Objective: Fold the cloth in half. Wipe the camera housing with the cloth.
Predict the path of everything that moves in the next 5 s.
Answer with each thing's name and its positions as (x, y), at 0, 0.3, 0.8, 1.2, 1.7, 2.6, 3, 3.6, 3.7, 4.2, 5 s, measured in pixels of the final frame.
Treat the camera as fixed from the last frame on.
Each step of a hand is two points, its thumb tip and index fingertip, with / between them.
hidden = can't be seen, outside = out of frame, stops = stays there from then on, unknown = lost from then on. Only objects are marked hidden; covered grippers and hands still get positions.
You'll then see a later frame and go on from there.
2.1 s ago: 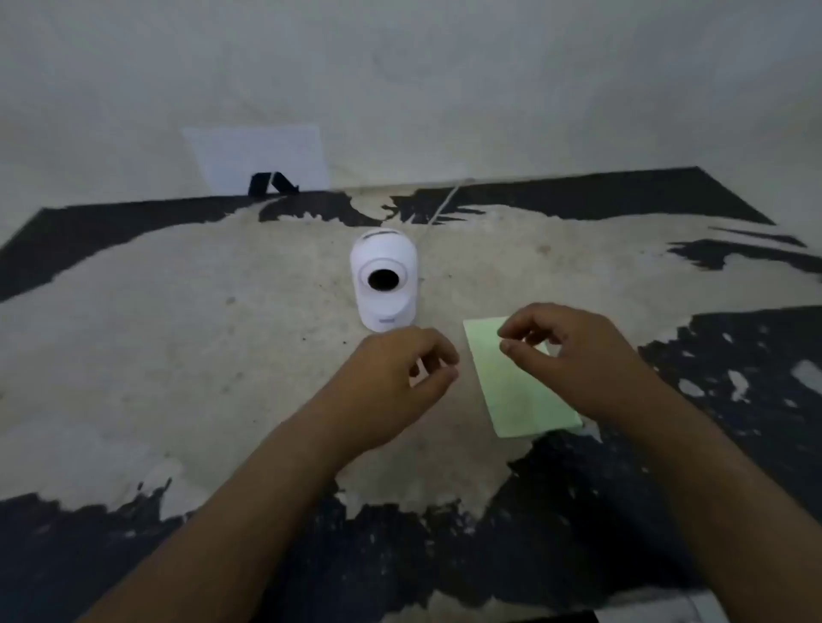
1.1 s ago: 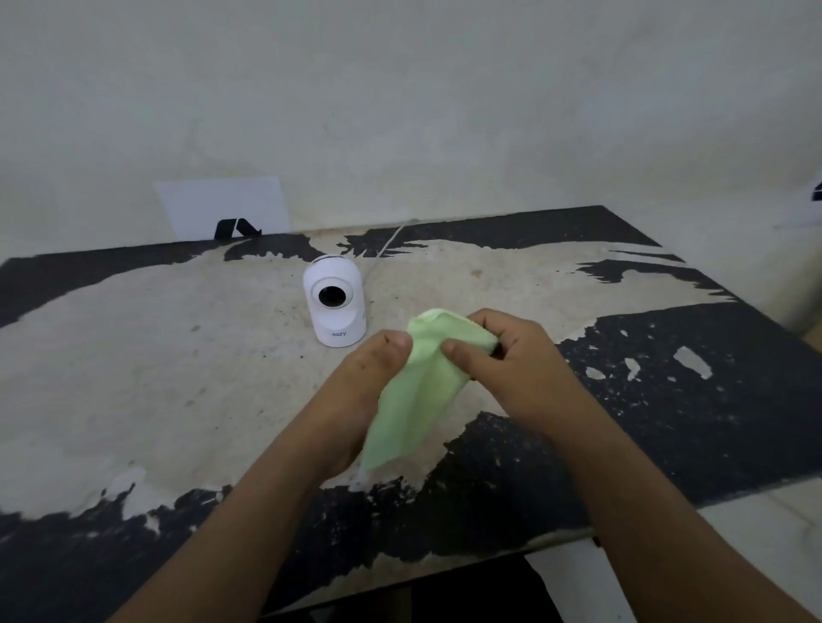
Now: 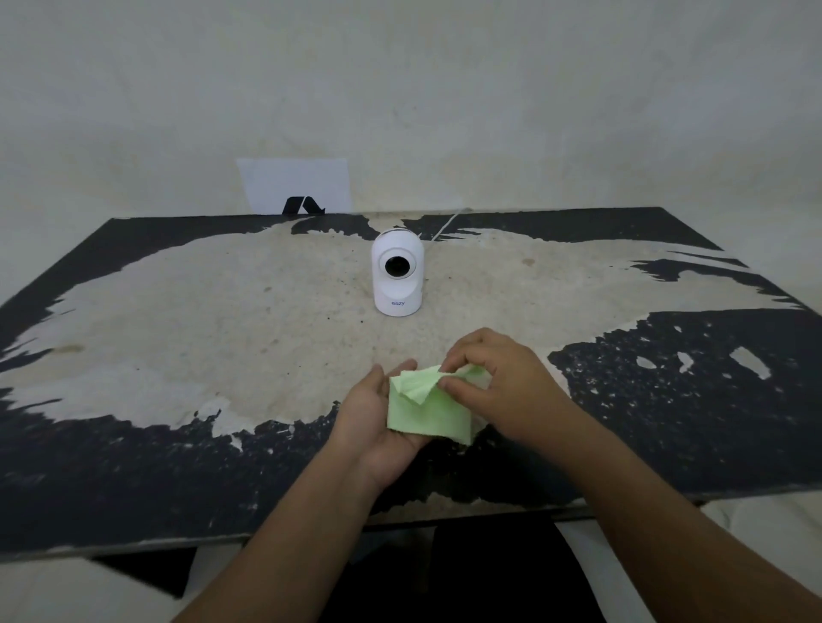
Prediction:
light green cloth: (433, 403) (426, 393) (427, 349) (466, 266) (426, 263) (423, 252) (414, 246) (415, 307) (420, 301) (403, 295) (364, 264)
left hand: (385, 360)/(429, 368) (414, 373)/(423, 363) (403, 320)/(424, 306) (390, 294)/(366, 264) (406, 301)/(373, 267) (405, 305)/(374, 265) (403, 304)/(375, 268) (396, 302)/(372, 271) (374, 295)/(356, 262) (388, 288)/(390, 284) (376, 273)/(381, 253)
right hand: (439, 387)/(438, 384) (428, 423)/(423, 408) (443, 340)/(435, 339) (467, 252)/(466, 256) (397, 255)/(416, 251) (396, 250)/(411, 256) (389, 239)/(406, 236) (426, 297)/(406, 293) (431, 291)/(409, 282) (402, 282)/(402, 275) (405, 243)/(410, 233)

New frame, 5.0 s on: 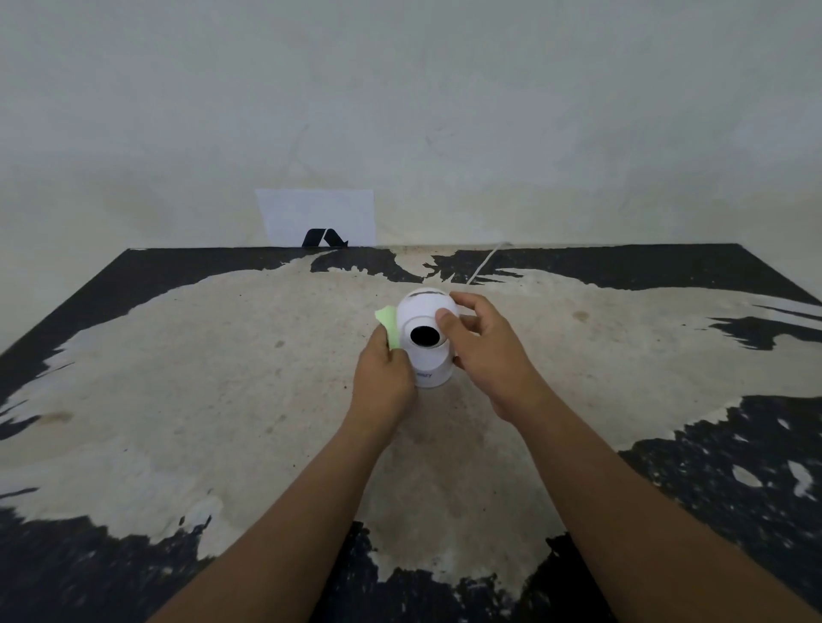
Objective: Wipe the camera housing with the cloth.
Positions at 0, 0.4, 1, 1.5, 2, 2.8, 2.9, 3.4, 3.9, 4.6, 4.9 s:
light green cloth: (388, 325) (391, 326) (389, 322) (390, 340) (425, 362) (402, 281) (404, 289) (442, 316) (471, 337) (421, 294) (409, 302)
left hand: (402, 341)/(409, 315) (402, 345)/(408, 323) (394, 345)/(403, 325) (397, 364)/(410, 368) (386, 358)/(425, 349) (443, 375)/(399, 318) (446, 383)/(401, 322) (440, 374)/(406, 325) stops
right hand: (439, 311)/(444, 295) (440, 311)/(444, 296) (439, 311)/(445, 297) (439, 311)/(445, 296) (464, 292)/(457, 278) (419, 279)/(421, 284) (410, 302)/(416, 304) (379, 298)/(384, 283) (461, 327)/(461, 317) (433, 297)/(416, 276) (375, 304)/(393, 312)

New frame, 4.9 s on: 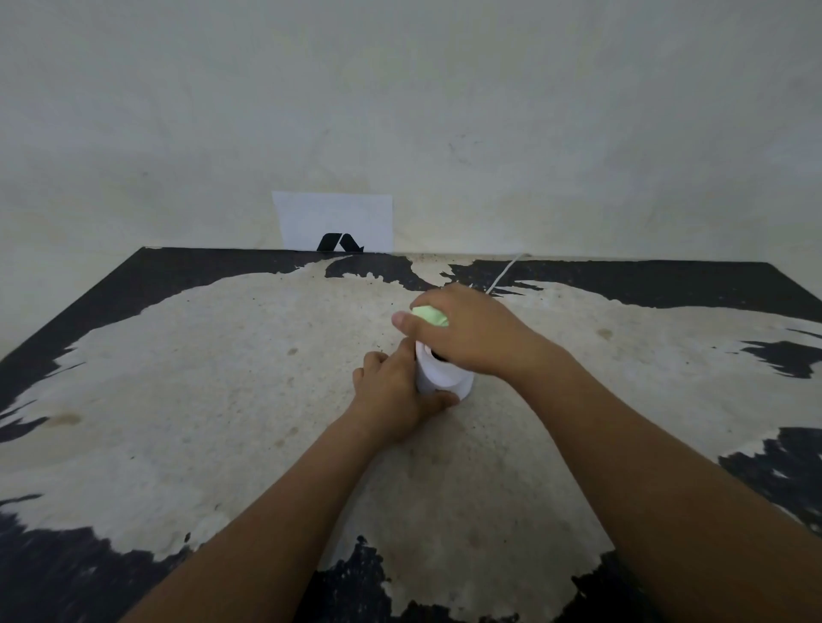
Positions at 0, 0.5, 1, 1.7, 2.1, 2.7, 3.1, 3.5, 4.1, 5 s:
light green cloth: (430, 316) (437, 318) (455, 335) (476, 356) (500, 403) (432, 374) (433, 373) (464, 388) (428, 375) (439, 396)
left hand: (458, 391)/(425, 339) (450, 379)/(434, 351) (458, 391)/(424, 338) (458, 393)/(424, 340) (416, 376)/(401, 343) (418, 365)/(410, 374) (424, 358)/(400, 347) (466, 366)/(416, 332) (419, 355)/(420, 339) (441, 378)/(420, 346)
right hand: (396, 317)/(412, 325) (408, 337)/(426, 298) (436, 271)/(440, 312) (449, 313)/(448, 326) (489, 379)/(470, 371) (465, 302)/(454, 297) (461, 301)/(450, 300) stops

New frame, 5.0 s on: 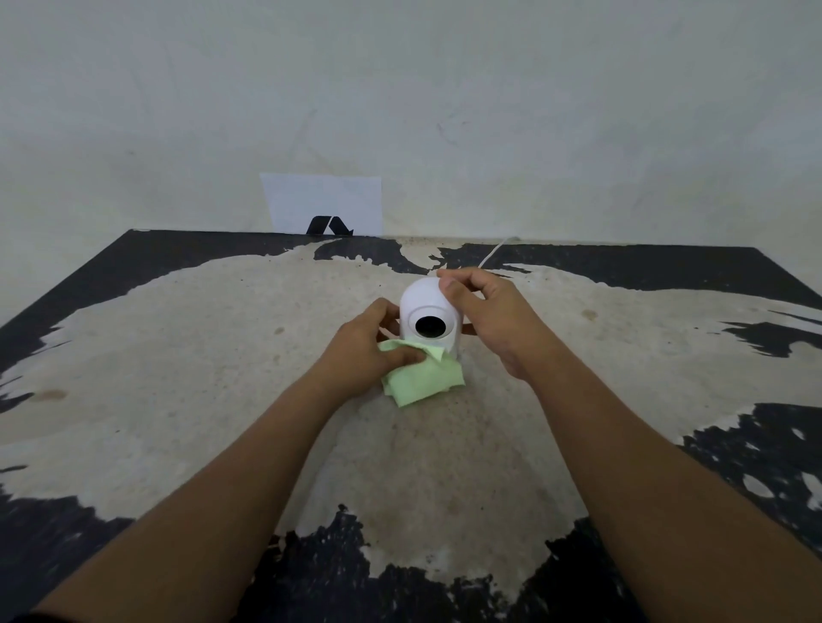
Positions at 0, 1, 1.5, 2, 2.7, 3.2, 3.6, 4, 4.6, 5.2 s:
light green cloth: (423, 372) (413, 397) (436, 378) (391, 367) (448, 383) (405, 366) (450, 361) (438, 383) (429, 330) (453, 255)
left hand: (425, 354)/(404, 324) (402, 373)/(413, 387) (396, 315)/(403, 296) (406, 300)/(413, 300) (405, 304)/(412, 304) (406, 303)/(411, 301) (403, 301)/(413, 299) (399, 301)/(409, 292) (407, 326)/(401, 337) (433, 265)/(442, 274)
right hand: (442, 277)/(433, 280) (420, 405)/(422, 349) (469, 372)/(458, 362) (405, 355)/(458, 319) (466, 359)/(455, 311) (427, 352)/(456, 330) (481, 349)/(457, 333) (460, 363)/(462, 339) (462, 303)/(460, 315) (442, 294)/(446, 279)

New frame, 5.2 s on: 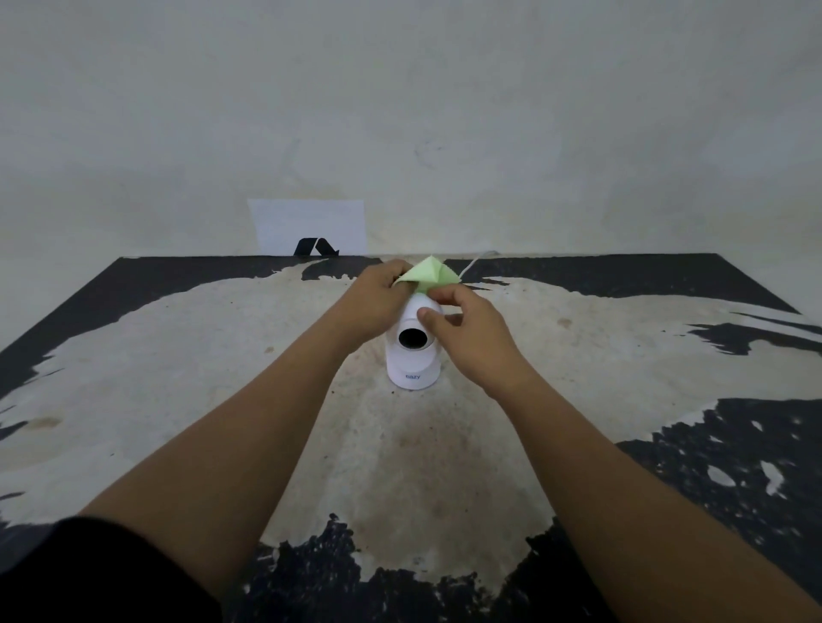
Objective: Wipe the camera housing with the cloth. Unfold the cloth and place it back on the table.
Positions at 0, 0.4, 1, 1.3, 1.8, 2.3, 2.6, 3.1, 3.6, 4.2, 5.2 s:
light green cloth: (430, 272) (415, 286) (421, 281) (382, 333) (384, 378) (424, 357) (416, 341) (400, 358) (416, 336) (414, 332) (538, 382)
left hand: (412, 283)/(421, 290) (401, 274)/(420, 308) (409, 261)/(432, 301) (380, 304)/(412, 326) (365, 383)/(396, 375) (367, 322)/(379, 316) (391, 279)/(414, 293) (384, 276)/(414, 297) (381, 281)/(412, 296) (383, 291)/(410, 293) (537, 463)/(527, 415)
right hand: (421, 309)/(425, 295) (423, 310)/(427, 296) (422, 310)/(427, 301) (423, 308)/(427, 300) (426, 311)/(434, 296) (431, 355)/(437, 352) (414, 338)/(441, 302) (395, 353)/(430, 301) (410, 327)/(432, 306) (407, 322)/(433, 305) (540, 364)/(527, 364)

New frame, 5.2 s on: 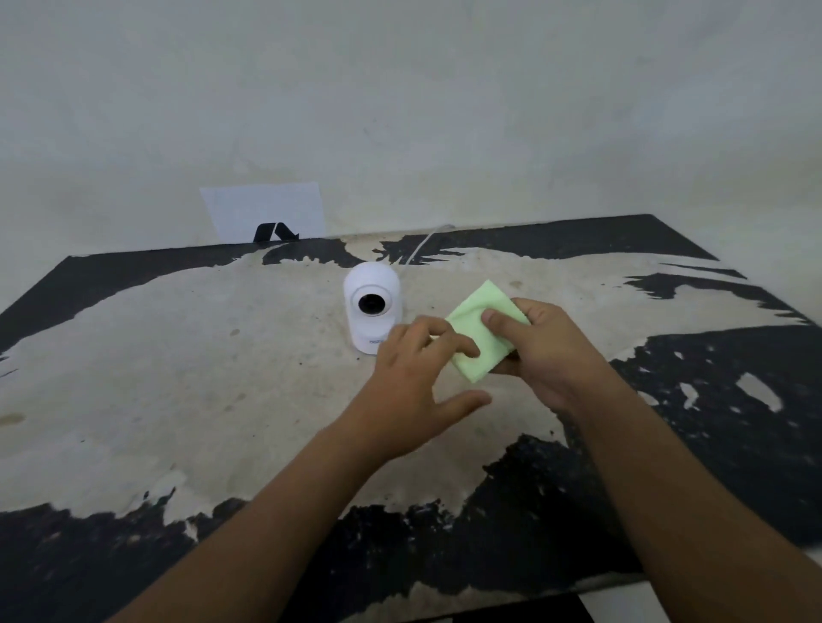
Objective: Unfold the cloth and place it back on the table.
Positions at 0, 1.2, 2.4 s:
light green cloth: (485, 330) (508, 359) (481, 350)
left hand: (483, 395)/(475, 357) (468, 339)/(470, 342) (399, 387)/(397, 368)
right hand: (485, 314)/(474, 315) (530, 335)/(524, 335) (468, 366)/(473, 350)

